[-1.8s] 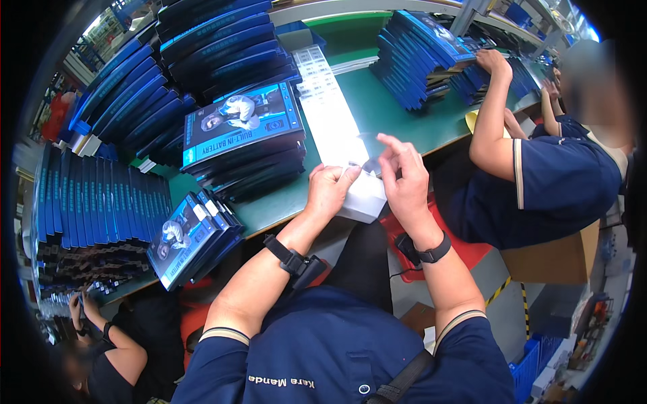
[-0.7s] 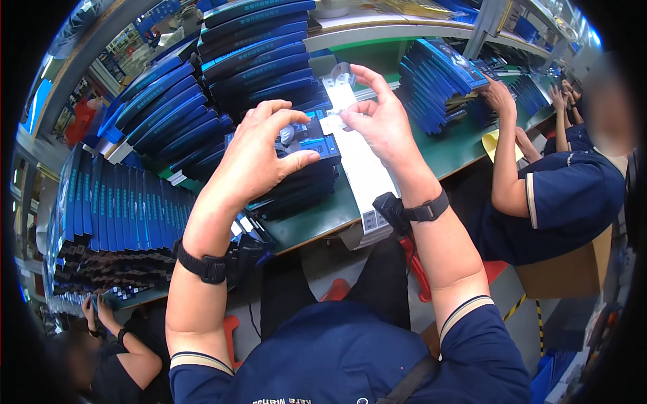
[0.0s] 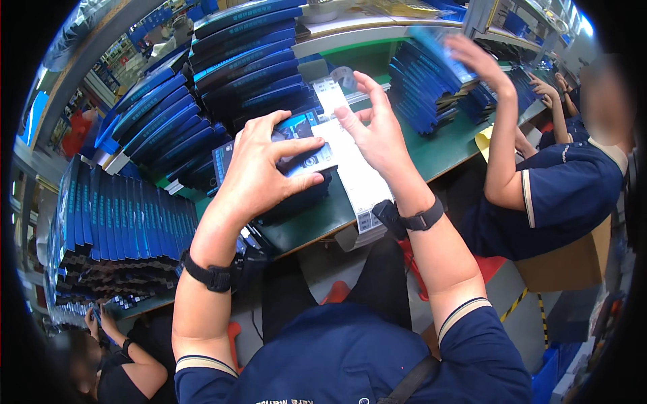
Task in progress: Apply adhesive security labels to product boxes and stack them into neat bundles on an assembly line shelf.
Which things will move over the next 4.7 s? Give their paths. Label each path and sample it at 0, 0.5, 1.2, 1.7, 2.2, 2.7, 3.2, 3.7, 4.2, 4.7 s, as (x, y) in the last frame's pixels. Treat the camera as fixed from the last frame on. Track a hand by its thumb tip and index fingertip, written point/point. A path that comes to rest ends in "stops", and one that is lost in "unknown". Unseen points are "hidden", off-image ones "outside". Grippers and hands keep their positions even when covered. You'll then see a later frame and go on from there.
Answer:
blue battery box: (278, 151) (315, 186) (219, 247) (227, 266) hidden hidden hidden hidden hidden hidden
blue battery box: hidden hidden (274, 155) (274, 155) (282, 151) (301, 169) (221, 238) (209, 250) (197, 254) (184, 258)
left hand: (312, 181)/(316, 142) (344, 238)/(327, 186) (234, 268)/(231, 229) (259, 211)/(250, 160) (303, 178)/(313, 136) (322, 214)/(326, 163) (253, 269)/(233, 201) (227, 275)/(222, 219) (275, 201)/(274, 142) (303, 182)/(311, 139)
right hand: (332, 113)/(353, 76) (330, 141)/(339, 80) (336, 122)/(355, 78) (330, 121)/(339, 82) (329, 123)/(340, 86) (337, 126)/(344, 90) (290, 165)/(314, 98) (330, 129)/(335, 128) (327, 132)/(331, 132) (326, 134)/(330, 132)

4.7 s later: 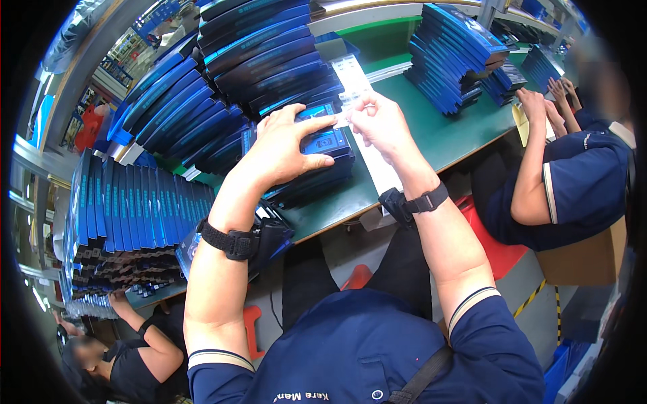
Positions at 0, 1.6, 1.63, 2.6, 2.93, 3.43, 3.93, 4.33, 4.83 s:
white label strip: (374, 162) (374, 162) (374, 162) (391, 125) (382, 112) (379, 119) (378, 121) stops
blue battery box: (301, 141) (221, 234) (222, 235) (221, 230) stops
left hand: (325, 165)/(332, 120) (234, 253)/(232, 193) (235, 252)/(233, 193) (402, 154)/(397, 144) (404, 154)/(398, 147) (398, 153)/(396, 158) (398, 154)/(394, 164) (397, 159)/(391, 167) (399, 155)/(392, 172)
right hand: (347, 114)/(352, 112) (422, 192)/(425, 188) (418, 194)/(421, 189) (424, 150)/(421, 133) (426, 147)/(428, 141) (429, 159)/(426, 152) (422, 157)/(422, 149) (422, 144)/(419, 125) (423, 157)/(418, 136)

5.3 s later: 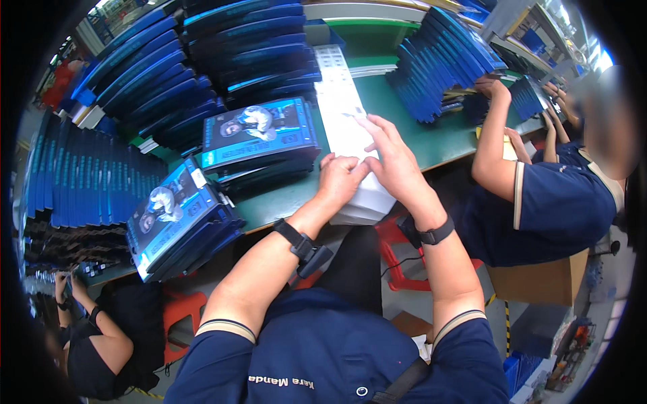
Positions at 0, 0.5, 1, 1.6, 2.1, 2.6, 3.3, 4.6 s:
white label strip: (342, 119) (350, 126) (353, 154) stops
blue battery box: (256, 130) (256, 130) (256, 130) (256, 130) (284, 136) (354, 145) (164, 214) (164, 214)
blue battery box: hidden hidden hidden hidden hidden (263, 138) (263, 138) (280, 141)
left hand: (368, 165)/(361, 176) (379, 194)/(366, 162) (308, 160)/(295, 133) (318, 157)/(303, 119) (318, 160)/(321, 108) (380, 191)/(360, 134) (245, 206)/(229, 149) (317, 167)/(319, 128)
right hand: (378, 157)/(364, 118) (378, 115)/(398, 66) (328, 108)/(337, 62) (329, 110)/(346, 71) (364, 92)/(386, 63) (361, 106)/(362, 72) (338, 115)/(359, 72) (357, 102)/(367, 85)

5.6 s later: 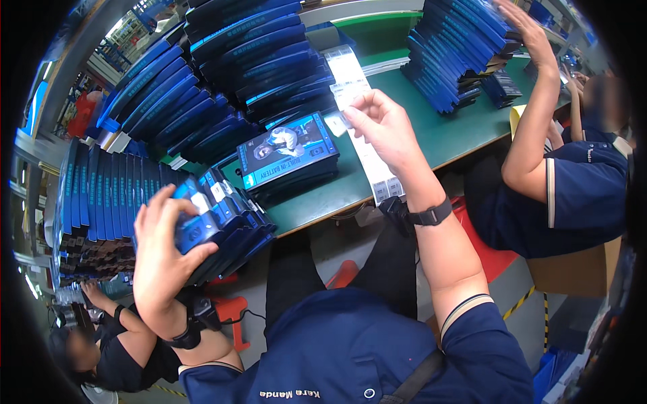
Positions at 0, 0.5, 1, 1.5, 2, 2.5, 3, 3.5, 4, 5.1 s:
blue battery box: (286, 148) (286, 148) (286, 148) (295, 153) (348, 159) (182, 205) (176, 224) (176, 224) (176, 224) hidden
stack of blue battery boxes: hidden hidden hidden hidden hidden hidden (205, 230) (205, 230) (229, 213) (214, 208)
left hand: (204, 247)/(183, 210) (327, 183)/(313, 146) (337, 166)/(320, 132) (330, 174)/(328, 136) (382, 198)/(363, 151) (209, 232)/(176, 190) (358, 247)/(361, 211) (267, 266)/(267, 252) (244, 270)/(252, 265) (179, 230)/(219, 206)
right hand: (345, 112)/(349, 101) (334, 117)/(341, 116) (336, 119)/(342, 118) (356, 117)/(365, 112) (376, 123)/(360, 105) (419, 154)/(417, 145) (406, 180)/(411, 175) (285, 206)/(275, 195) (263, 178)/(258, 183) (260, 180)/(256, 171)

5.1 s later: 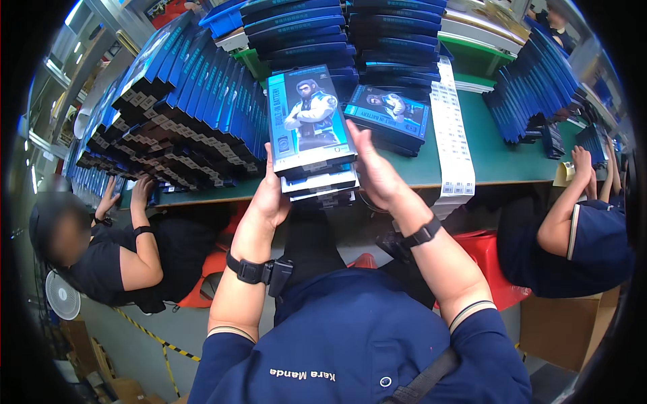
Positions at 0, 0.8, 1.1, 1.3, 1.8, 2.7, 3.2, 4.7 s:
stack of blue battery boxes: (311, 136) (319, 126) (325, 140) (335, 125) hidden (52, 75) (72, 61) (82, 47)
left hand: (264, 145)/(304, 142) (266, 150)/(291, 140) (291, 170)/(306, 157) (287, 174)/(304, 156) (79, 22)/(159, 16) unknown
right hand: (366, 129)/(348, 126) (363, 132)/(346, 122) (363, 156)/(343, 148) (383, 163)/(353, 156) unknown

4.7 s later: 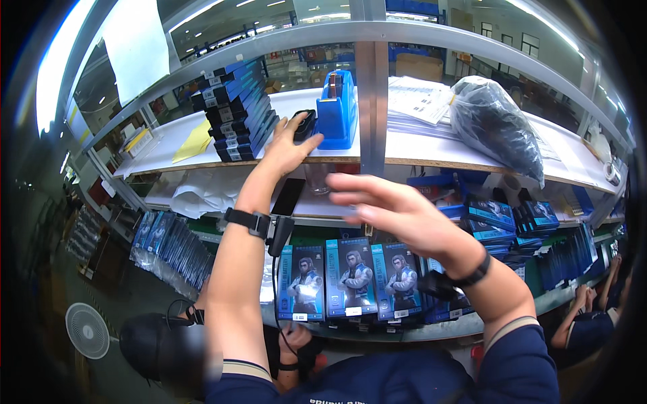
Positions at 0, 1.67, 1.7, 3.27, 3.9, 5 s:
blue tape dispenser: (337, 109) (360, 103) (357, 102) hidden hidden hidden
blue battery box: (399, 281) (399, 281) (399, 281) (459, 317) (381, 275) hidden
left hand: (321, 140)/(300, 114) (347, 126)/(341, 105) (343, 128)/(339, 107) (418, 339)/(479, 311) (399, 322)/(381, 286) (464, 335)/(464, 333)
right hand: (358, 209)/(335, 178) (496, 247)/(480, 230) (494, 246)/(477, 229) (495, 302)/(469, 273) (430, 295)/(429, 268) (461, 362)/(456, 361)

